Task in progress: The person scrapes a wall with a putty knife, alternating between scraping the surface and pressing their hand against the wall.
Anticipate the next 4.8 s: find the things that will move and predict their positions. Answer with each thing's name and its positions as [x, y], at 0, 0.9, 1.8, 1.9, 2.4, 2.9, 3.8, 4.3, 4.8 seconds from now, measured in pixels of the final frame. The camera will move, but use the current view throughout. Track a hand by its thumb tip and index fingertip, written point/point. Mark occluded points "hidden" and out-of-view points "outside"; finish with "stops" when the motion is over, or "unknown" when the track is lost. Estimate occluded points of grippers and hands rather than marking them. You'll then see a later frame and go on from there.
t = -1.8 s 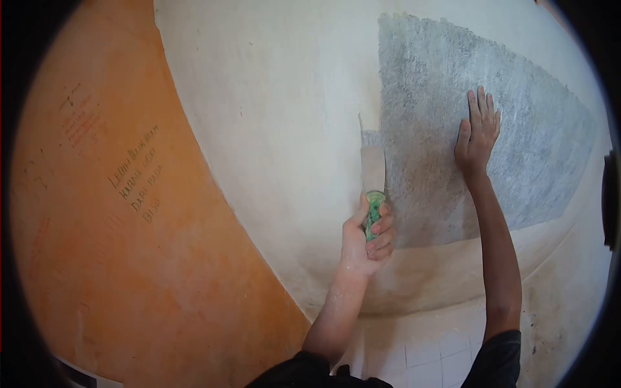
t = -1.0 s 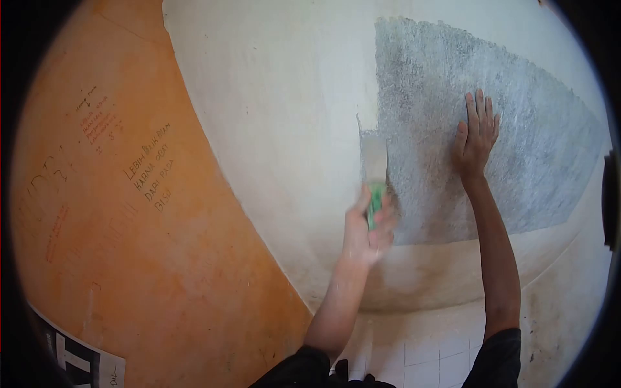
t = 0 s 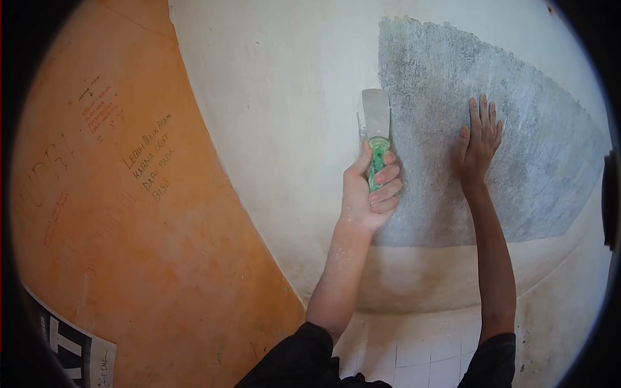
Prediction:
green-handled putty knife: [377, 139] [370, 190] [371, 140] [373, 173] [372, 173] [371, 173] [368, 170] [366, 171] [364, 184]
left hand: [363, 154]/[382, 169] [357, 186]/[373, 203] [357, 156]/[376, 173] [359, 173]/[377, 192] [358, 177]/[371, 194] [359, 178]/[373, 197] [356, 176]/[369, 194] [353, 174]/[367, 193] [353, 179]/[370, 198]

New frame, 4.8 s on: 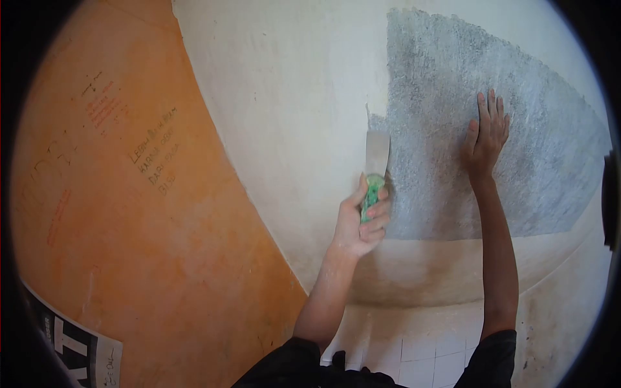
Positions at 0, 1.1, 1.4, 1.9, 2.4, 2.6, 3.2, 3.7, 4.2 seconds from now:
green-handled putty knife: [375, 176] [375, 246] [373, 241] [385, 231] [386, 174] [384, 134] [391, 163] [374, 187] [380, 186]
left hand: [362, 171]/[380, 190] [364, 245]/[378, 256] [361, 240]/[377, 249] [371, 233]/[390, 244] [373, 176]/[391, 186] [371, 147]/[393, 158] [378, 170]/[398, 182] [365, 195]/[367, 191] [300, 223]/[276, 215]
right hand: [476, 120]/[480, 95] [475, 121]/[482, 98] [477, 124]/[482, 105] [471, 125]/[475, 100] [472, 123]/[478, 98] [472, 122]/[479, 98] [471, 125]/[480, 101] [380, 208]/[377, 201] [387, 202]/[372, 206]

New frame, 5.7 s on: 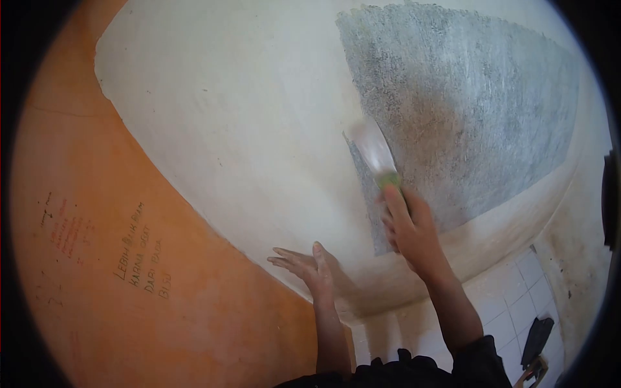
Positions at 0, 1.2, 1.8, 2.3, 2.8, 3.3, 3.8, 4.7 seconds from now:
green-handled putty knife: [386, 174] [388, 174] [393, 183] [393, 181] [391, 184] [381, 186] [362, 171] [364, 139]
right hand: [391, 190]/[381, 207] [397, 187]/[383, 209] [400, 198]/[389, 218] [398, 198]/[389, 218] [397, 198]/[387, 219] [387, 201]/[377, 222] [372, 191]/[359, 216] [372, 164]/[359, 190]

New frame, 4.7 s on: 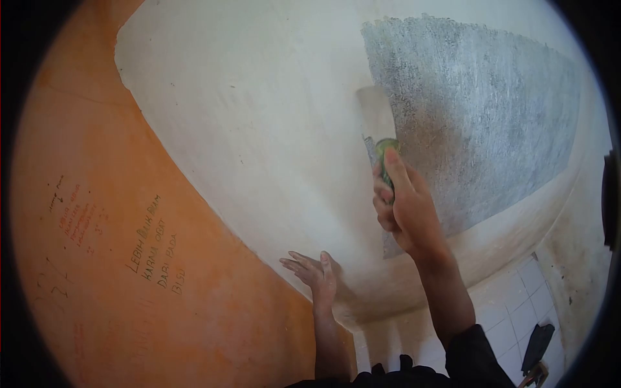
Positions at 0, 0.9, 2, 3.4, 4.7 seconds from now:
green-handled putty knife: [385, 142] [405, 180] [395, 194] [386, 175] [404, 189]
left hand: [326, 254]/[287, 254] [328, 255]/[289, 254] [292, 216]/[267, 202] [289, 219]/[268, 201] [286, 222]/[267, 202]
right hand: [393, 164]/[379, 189] [410, 187]/[400, 211] [398, 200]/[387, 218] [391, 186]/[383, 211] [404, 193]/[399, 215]

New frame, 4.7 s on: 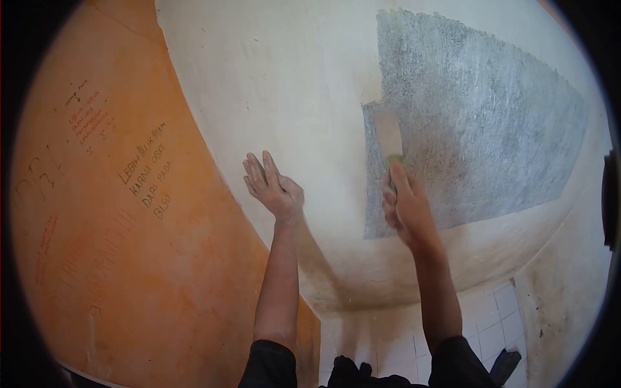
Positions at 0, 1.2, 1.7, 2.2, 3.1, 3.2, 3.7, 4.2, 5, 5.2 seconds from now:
green-handled putty knife: [393, 156] [386, 148] [379, 145] [395, 139] [405, 148] [398, 140] [404, 141] [406, 135] [384, 156] [378, 127]
right hand: [393, 159]/[385, 180] [388, 158]/[381, 180] [379, 154]/[371, 177] [396, 142]/[386, 164] [408, 153]/[400, 176] [403, 148]/[396, 171] [406, 148]/[402, 173] [407, 141]/[404, 168] [381, 152]/[373, 176] [377, 143]/[369, 166]

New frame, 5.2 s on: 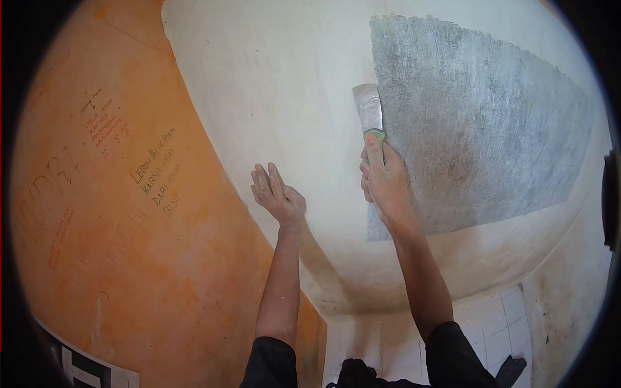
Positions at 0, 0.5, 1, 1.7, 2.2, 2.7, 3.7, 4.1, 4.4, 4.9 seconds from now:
green-handled putty knife: [374, 131] [381, 155] [377, 137] [379, 148] [371, 125] [371, 194] [380, 154] [376, 145] [371, 122] [373, 141]
right hand: [372, 146]/[366, 169] [380, 161]/[373, 182] [376, 139]/[367, 161] [375, 153]/[368, 176] [370, 133]/[363, 156] [380, 201]/[369, 202] [444, 202]/[469, 186] unknown

